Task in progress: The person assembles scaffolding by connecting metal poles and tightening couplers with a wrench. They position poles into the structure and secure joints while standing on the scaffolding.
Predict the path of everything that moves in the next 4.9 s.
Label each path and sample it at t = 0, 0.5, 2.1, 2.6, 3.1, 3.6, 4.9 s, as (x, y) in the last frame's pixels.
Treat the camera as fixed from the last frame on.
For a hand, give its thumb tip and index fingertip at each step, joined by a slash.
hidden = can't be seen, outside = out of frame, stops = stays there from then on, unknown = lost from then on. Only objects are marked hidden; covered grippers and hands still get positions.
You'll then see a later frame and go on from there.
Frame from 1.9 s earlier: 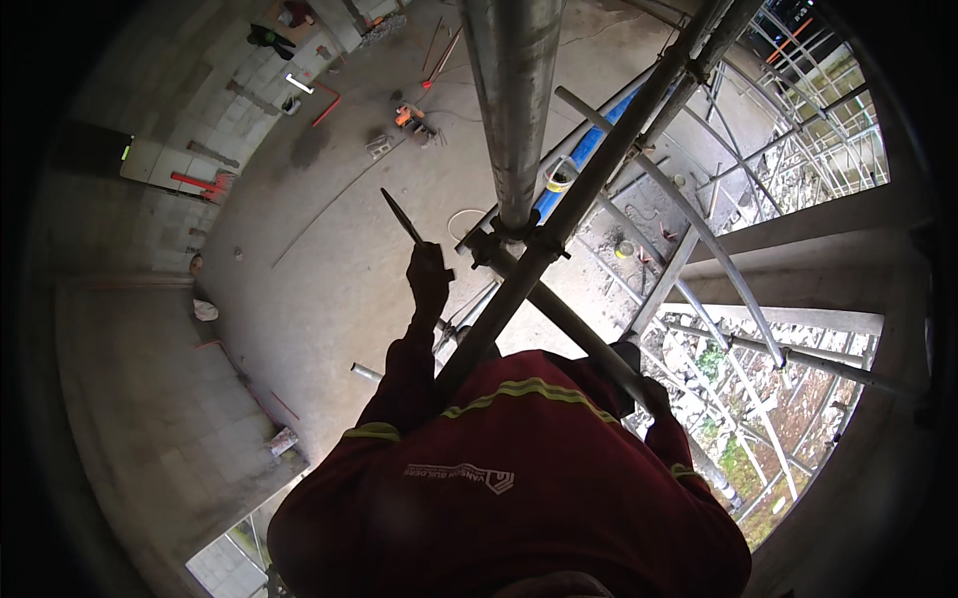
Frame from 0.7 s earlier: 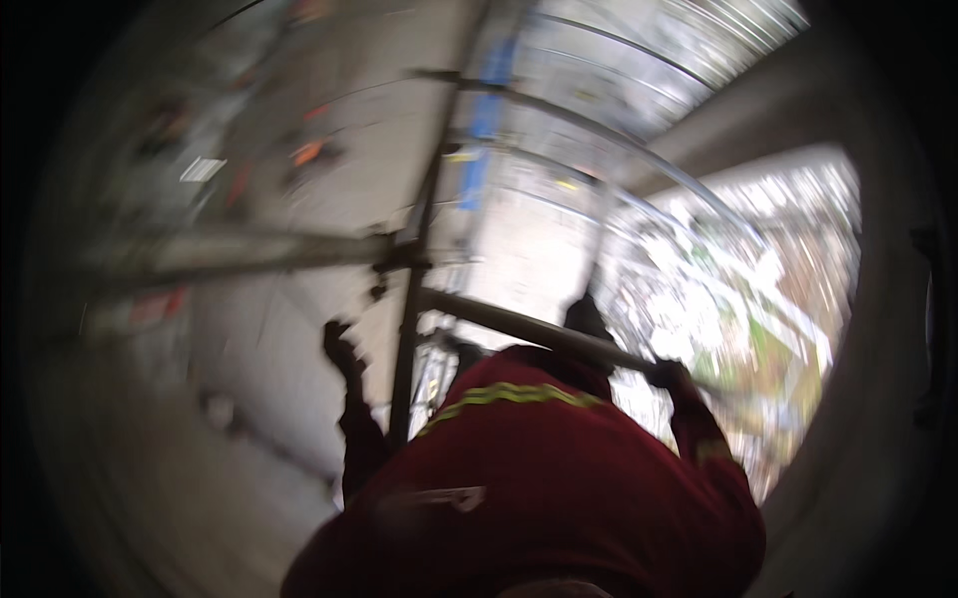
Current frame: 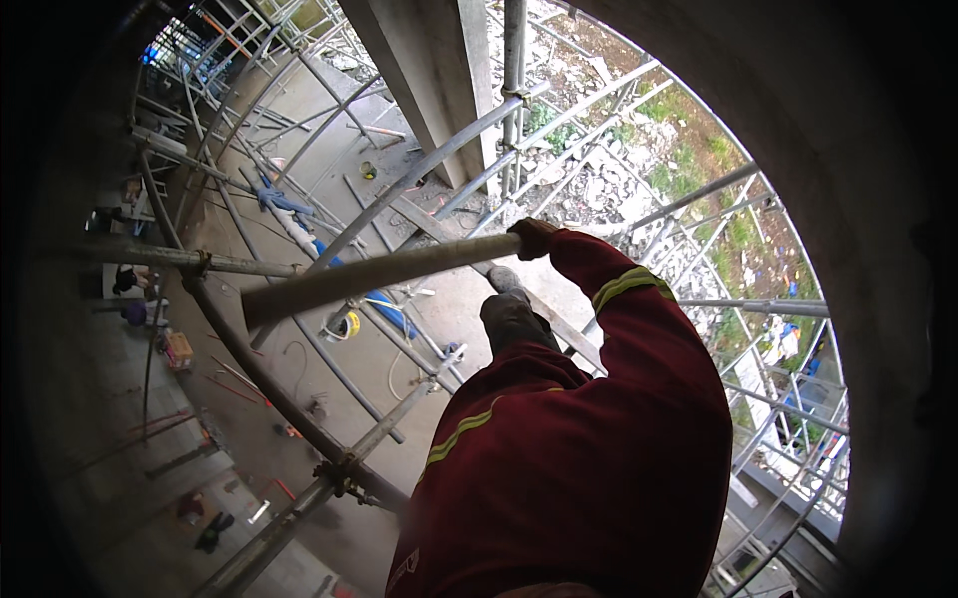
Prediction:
steel scaffold pole with end coupler: (501, 245) (564, 200) (403, 389) (360, 311) (358, 302) (425, 368) (357, 504)
ratchet wrench with pointed handle: hidden hidden (402, 429) (429, 415) (473, 473) (415, 561) (369, 548)
left hand: (388, 496)/(395, 500) (386, 498)/(396, 501) (421, 434)/(396, 430) (469, 423)/(446, 426) (513, 483)/(495, 488) (444, 579)/(422, 580) (368, 534)/(346, 539)
right hand: (522, 256)/(516, 249) (540, 230)/(545, 224) unknown

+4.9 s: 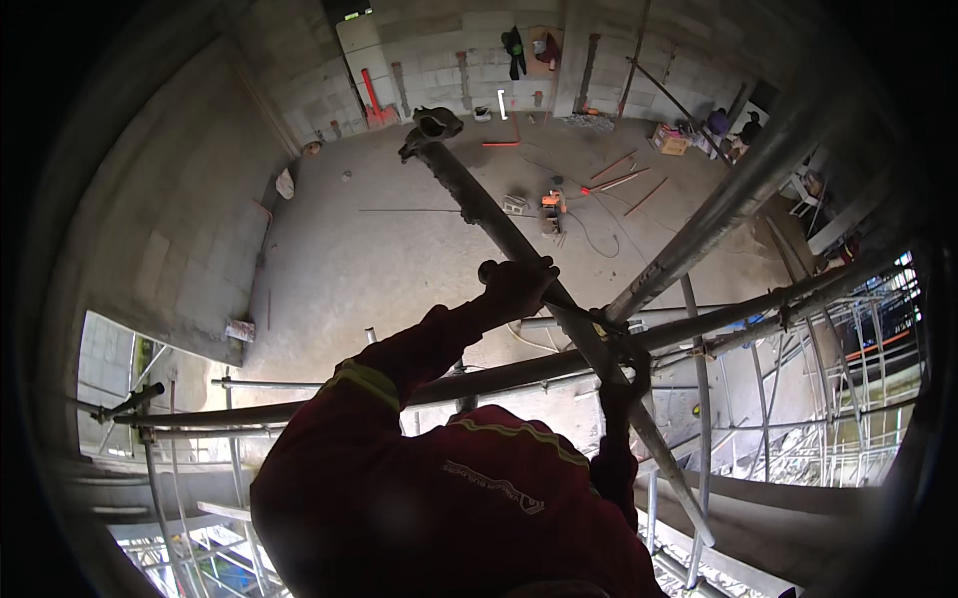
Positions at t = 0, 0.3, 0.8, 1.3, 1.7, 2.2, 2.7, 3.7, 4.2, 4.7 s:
steel scaffold pole with end coupler: (581, 329) (554, 292) (550, 279) (572, 326) (528, 295) (515, 290) (509, 282) (511, 293) (510, 297) (512, 302)
ratchet wrench with pointed handle: (524, 287) (526, 278) (554, 287) (554, 297) (561, 284) (547, 151) (415, 101) (444, 66) (414, 108) (412, 130)
left hand: (540, 303)/(551, 277) (544, 298)/(551, 274) (466, 211)/(442, 192) (475, 248)/(499, 232) (501, 245)/(498, 237) (500, 254)/(498, 242) (506, 261)/(501, 245) (508, 274)/(507, 259) (512, 279)/(515, 269) (506, 275)/(505, 262)
right hand: (623, 366)/(643, 354) (541, 314)/(561, 261) (551, 311)/(555, 293) (556, 314)/(550, 307) (560, 308)/(562, 297) (583, 101)/(558, 149) (427, 49)/(421, 97) (463, 37)/(461, 81) (395, 93)/(407, 126) (411, 92)/(416, 130)

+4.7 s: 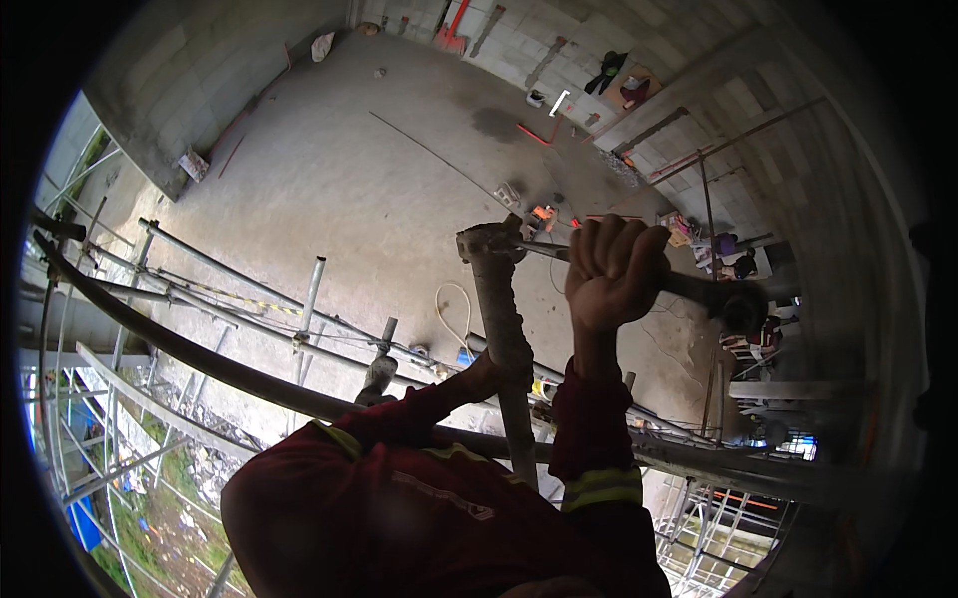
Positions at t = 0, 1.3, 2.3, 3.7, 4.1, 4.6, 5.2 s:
steel scaffold pole with end coupler: (513, 401) (537, 395) (533, 396) (494, 412) (499, 403) (494, 402) (504, 420)
ratchet wrench with pointed handle: (636, 274) (574, 287) (582, 303) (517, 315) (516, 308) (515, 311) (509, 320)
left hand: (525, 374)/(527, 351) (564, 373)/(543, 339) (552, 367)/(552, 340) (490, 323)/(497, 308) (497, 319)/(503, 311) (494, 296)/(495, 281) (511, 308)/(505, 304)
right hand: (687, 233)/(637, 273) (574, 292)/(566, 288) (577, 314)/(588, 326) (505, 345)/(514, 330) (505, 345)/(516, 335) (509, 359)/(520, 338) (507, 368)/(514, 351)

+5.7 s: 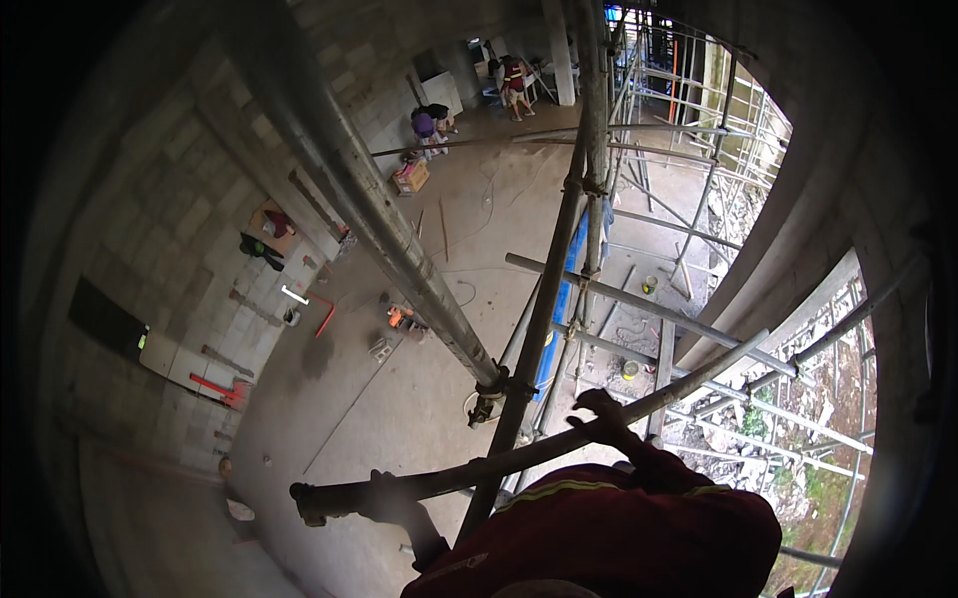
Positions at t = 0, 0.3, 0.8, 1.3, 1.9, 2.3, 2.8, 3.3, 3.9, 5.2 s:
right hand: (566, 421)/(572, 408) (585, 420)/(594, 419) (586, 418)/(601, 423) (591, 421)/(600, 423) stops

